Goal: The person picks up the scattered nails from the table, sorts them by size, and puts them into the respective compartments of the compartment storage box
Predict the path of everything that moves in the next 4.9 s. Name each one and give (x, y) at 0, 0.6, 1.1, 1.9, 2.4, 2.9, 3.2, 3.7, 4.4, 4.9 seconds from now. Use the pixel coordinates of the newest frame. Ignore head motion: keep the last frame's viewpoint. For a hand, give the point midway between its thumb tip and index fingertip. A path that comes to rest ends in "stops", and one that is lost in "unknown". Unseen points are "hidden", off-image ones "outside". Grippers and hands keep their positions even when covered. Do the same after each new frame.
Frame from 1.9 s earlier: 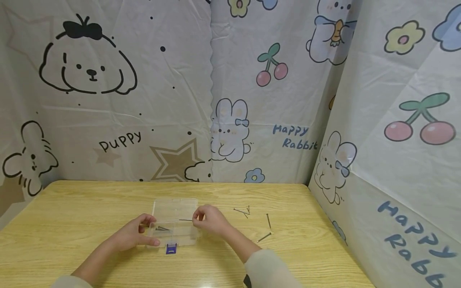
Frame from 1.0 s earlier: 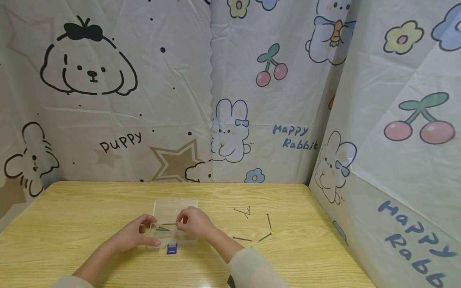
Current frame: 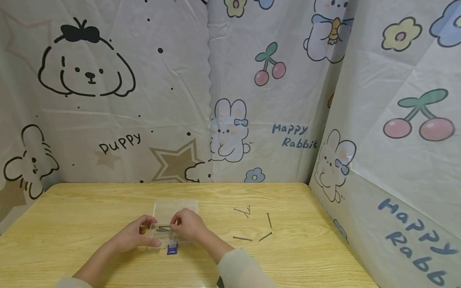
long dark nail: (243, 238) (243, 238) (243, 238) (243, 238) (243, 238) (243, 238) (242, 238) (242, 237) (232, 228) (216, 226)
right hand: (174, 225) (175, 223) (195, 218) (225, 223) (241, 229) (250, 235) (249, 237) (249, 234) (240, 227) (225, 225)

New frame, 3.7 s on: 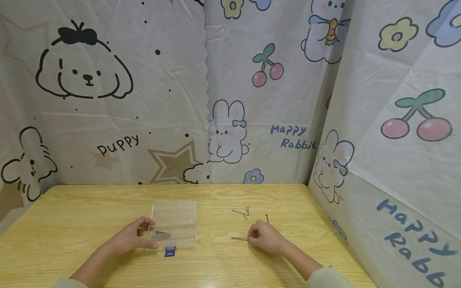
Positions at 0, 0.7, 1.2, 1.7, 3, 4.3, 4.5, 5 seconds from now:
long dark nail: (241, 238) (230, 229) (214, 228) (202, 226) (181, 230) hidden hidden hidden
right hand: (247, 236) (238, 228) (223, 226) (211, 225) (192, 228) (245, 213) (255, 215) (267, 222)

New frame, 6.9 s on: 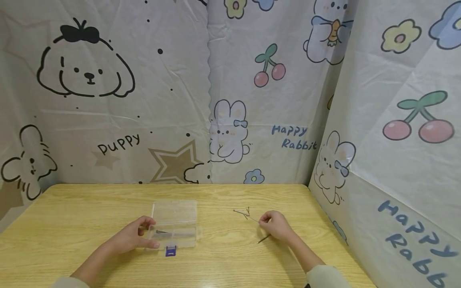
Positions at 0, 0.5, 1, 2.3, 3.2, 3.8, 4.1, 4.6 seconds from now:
long dark nail: (254, 219) (242, 218) (231, 218) (201, 222) (183, 228) (183, 230) stops
right hand: (259, 220) (248, 221) (238, 219) (210, 223) (194, 228) (193, 227) (196, 224) (223, 218)

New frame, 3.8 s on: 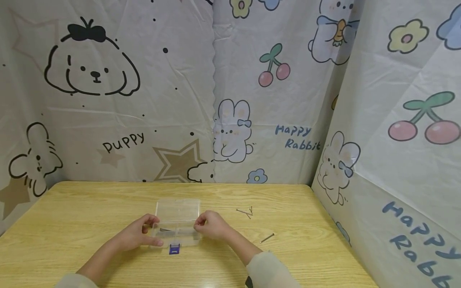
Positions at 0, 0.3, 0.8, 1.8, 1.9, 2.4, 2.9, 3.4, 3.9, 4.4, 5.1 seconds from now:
long dark nail: (267, 238) (267, 238) (267, 238) (267, 238) (268, 238) (268, 238) (265, 235) (257, 231) (245, 227) (236, 225) (216, 224)
right hand: (196, 226) (200, 223) (226, 217) (266, 227) (268, 229) (269, 232) (268, 233) (261, 229) (251, 226) (242, 224) (223, 222)

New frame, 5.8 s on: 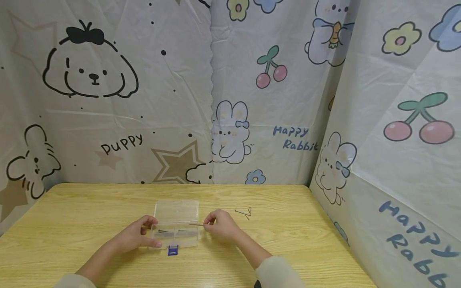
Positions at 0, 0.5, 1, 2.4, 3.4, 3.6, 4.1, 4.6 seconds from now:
long dark nail: (197, 225) (188, 227) (184, 226) (185, 228) hidden hidden hidden hidden
right hand: (205, 224) (197, 226) (193, 226) (195, 223) (230, 212) (238, 211) (249, 212) (248, 212)

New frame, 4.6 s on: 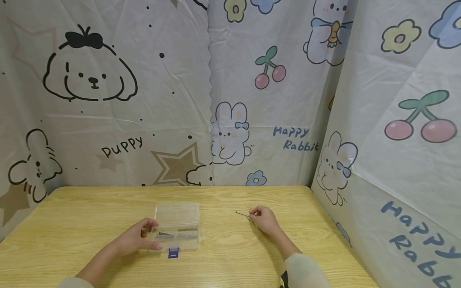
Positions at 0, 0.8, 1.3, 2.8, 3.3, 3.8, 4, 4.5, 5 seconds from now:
long dark nail: (243, 214) (243, 214) (242, 211) (207, 219) (195, 224) (188, 229) stops
right hand: (249, 214) (249, 215) (249, 213) (216, 218) (204, 223) (197, 227) stops

